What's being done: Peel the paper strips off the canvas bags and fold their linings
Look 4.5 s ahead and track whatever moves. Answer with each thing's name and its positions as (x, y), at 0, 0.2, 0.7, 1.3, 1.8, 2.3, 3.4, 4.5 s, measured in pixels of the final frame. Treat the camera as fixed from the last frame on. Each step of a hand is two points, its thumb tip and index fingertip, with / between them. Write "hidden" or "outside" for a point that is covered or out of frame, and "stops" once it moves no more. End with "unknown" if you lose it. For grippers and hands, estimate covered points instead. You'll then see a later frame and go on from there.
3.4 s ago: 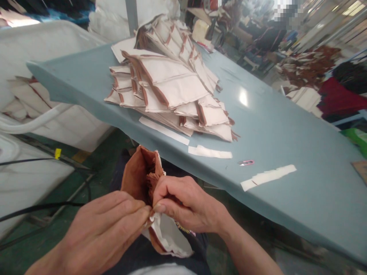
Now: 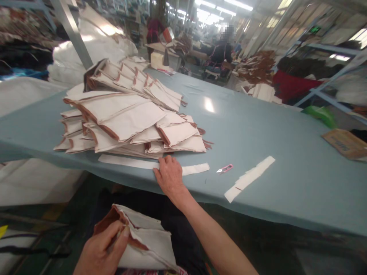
white canvas bag with brown lining: (140, 241) (136, 238) (115, 243) (115, 267) (122, 262) hidden (97, 267) (104, 259)
white paper strip: (130, 161) (129, 162) (123, 170) (123, 225) (121, 221) (126, 227) (123, 232) (113, 228)
left hand: (127, 226)/(127, 245) (123, 225)/(121, 244) (114, 208)/(119, 203) (130, 226)/(132, 225) (124, 230)/(123, 238) unknown
right hand: (156, 168)/(158, 165) (155, 168)/(156, 168) (142, 170)/(147, 178) (144, 216)/(145, 225) (130, 217)/(136, 214) (115, 235)/(126, 230) (112, 234)/(121, 240) (124, 245)/(106, 225)

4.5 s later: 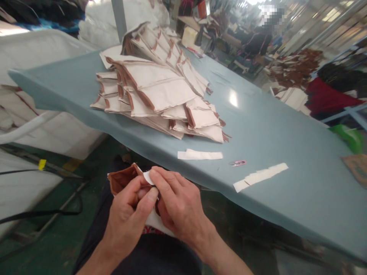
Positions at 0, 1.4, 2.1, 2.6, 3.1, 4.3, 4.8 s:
white canvas bag with brown lining: (140, 199) (134, 205) (124, 214) (127, 208) (131, 209) (136, 205) (137, 207)
white paper strip: (149, 177) (154, 200) (148, 213) (152, 211) (156, 213) (154, 200) (156, 195)
left hand: (153, 185)/(157, 183) (126, 179)/(123, 210) (128, 226)/(123, 244) (128, 212)/(126, 229) unknown
right hand: (157, 192)/(143, 174) (152, 197)/(158, 202) (146, 206)/(150, 216) (149, 208)/(154, 214) (141, 208)/(151, 223) (143, 193)/(152, 206) (148, 188)/(154, 200)

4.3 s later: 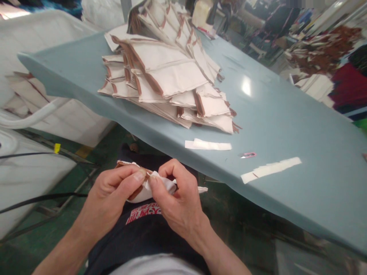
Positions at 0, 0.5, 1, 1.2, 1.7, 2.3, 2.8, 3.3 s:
white canvas bag with brown lining: (146, 187) (147, 189) (152, 177) (153, 171) (149, 173) (146, 177) (136, 178) (121, 177)
white paper strip: (163, 183) (165, 179) (170, 178) (172, 178) (167, 185) (165, 185) (162, 196) (154, 190)
right hand: (153, 176)/(162, 189) (158, 172)/(164, 184) (162, 171)/(166, 183) (162, 171)/(167, 181) (155, 180)/(162, 192) (158, 180)/(165, 189) (156, 182)/(162, 184) (151, 167)/(152, 176)

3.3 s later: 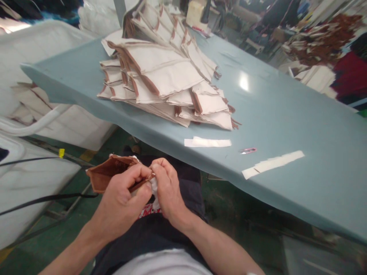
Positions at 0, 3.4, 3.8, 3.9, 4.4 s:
white canvas bag with brown lining: (122, 176) (138, 189) (144, 190) (144, 189) (145, 194)
white paper strip: (154, 187) (142, 225) (148, 232) (146, 234) (141, 237)
left hand: (149, 181)/(152, 188) (125, 181)/(121, 199) (136, 178)/(119, 201) (137, 177)/(120, 201) (136, 181)/(121, 204)
right hand: (150, 165)/(152, 174) (147, 185)/(149, 192) (153, 186)/(155, 191) (152, 187)/(155, 191) (140, 192)/(151, 197)

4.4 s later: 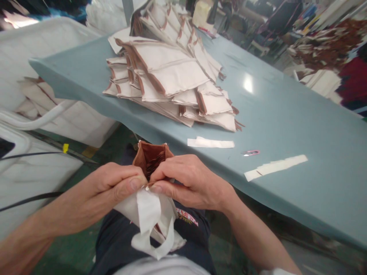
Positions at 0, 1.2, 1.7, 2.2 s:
white paper strip: (146, 233) (146, 243) (140, 241) (141, 237)
right hand: (146, 189)/(156, 194) (146, 185)/(169, 199) (146, 195)/(151, 204) (146, 192)/(153, 198)

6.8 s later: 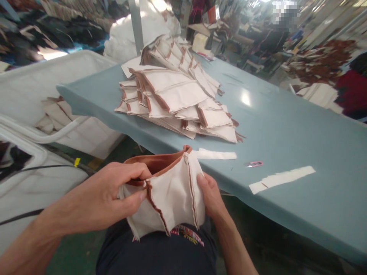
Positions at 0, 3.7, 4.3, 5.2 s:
white canvas bag with brown lining: (163, 192) (153, 201) (145, 208) (148, 211)
left hand: (141, 187)/(144, 197) (150, 183)/(145, 193) (153, 190)/(137, 215) (116, 172)/(114, 193)
right hand: (195, 172)/(188, 182) (164, 183)/(170, 193) (125, 208)/(171, 200) (177, 174)/(185, 179)

